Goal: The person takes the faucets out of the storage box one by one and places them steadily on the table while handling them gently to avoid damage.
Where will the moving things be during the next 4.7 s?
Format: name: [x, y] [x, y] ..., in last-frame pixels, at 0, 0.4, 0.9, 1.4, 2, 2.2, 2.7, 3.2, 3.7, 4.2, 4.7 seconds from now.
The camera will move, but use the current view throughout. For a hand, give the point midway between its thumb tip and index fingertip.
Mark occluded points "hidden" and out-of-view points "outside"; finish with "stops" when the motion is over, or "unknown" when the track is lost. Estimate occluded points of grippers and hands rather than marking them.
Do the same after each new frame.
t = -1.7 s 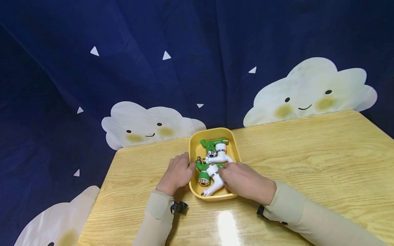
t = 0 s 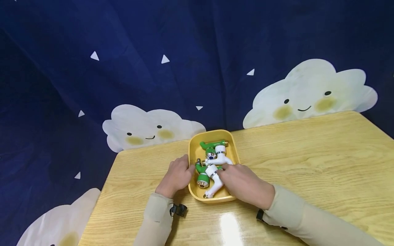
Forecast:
white faucet: [217, 182] [216, 182] [217, 179] [218, 179] [218, 178] [218, 177] [220, 174] [221, 172] [224, 167] [226, 163] [228, 160]
right hand: [227, 176] [226, 176] [227, 173] [229, 173] [227, 173] [227, 170] [229, 169] [230, 165] [233, 162] [235, 159] [237, 156]

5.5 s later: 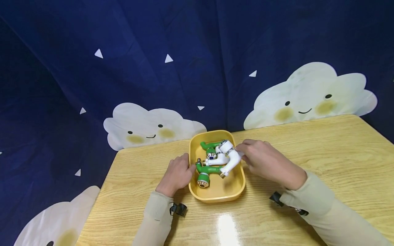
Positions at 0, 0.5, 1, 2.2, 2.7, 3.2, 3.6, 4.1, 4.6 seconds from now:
white faucet: [233, 158] [236, 155] [241, 152] [247, 150] [252, 147] [254, 146] [256, 146] stops
right hand: [241, 154] [243, 152] [249, 148] [255, 144] [259, 142] [262, 142] [263, 142] [264, 143] [266, 144]

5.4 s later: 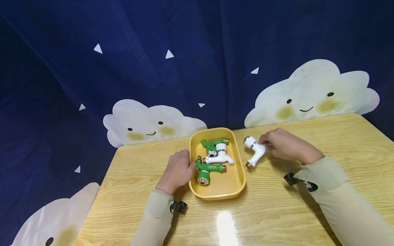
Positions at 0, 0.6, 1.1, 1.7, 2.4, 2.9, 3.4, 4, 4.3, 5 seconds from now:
white faucet: [258, 150] [256, 154] [253, 153] [252, 153] [251, 153] [250, 152] [249, 154] [248, 153] [248, 153] [245, 157]
right hand: [265, 147] [264, 150] [262, 150] [261, 149] [260, 149] [259, 147] [257, 147] stops

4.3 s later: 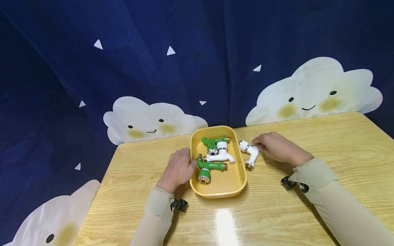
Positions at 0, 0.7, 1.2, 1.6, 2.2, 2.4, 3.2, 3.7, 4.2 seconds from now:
right hand: [257, 144] [256, 144] [255, 143] [254, 143] [250, 143] [248, 144] [242, 148] [239, 151] [238, 153]

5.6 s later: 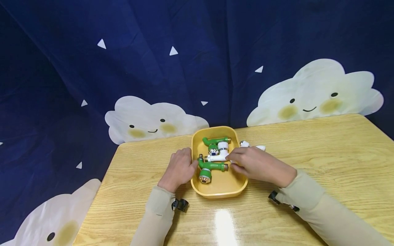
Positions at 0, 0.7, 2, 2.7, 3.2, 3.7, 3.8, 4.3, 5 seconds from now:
right hand: [231, 163] [226, 168] [216, 169] [218, 171] stops

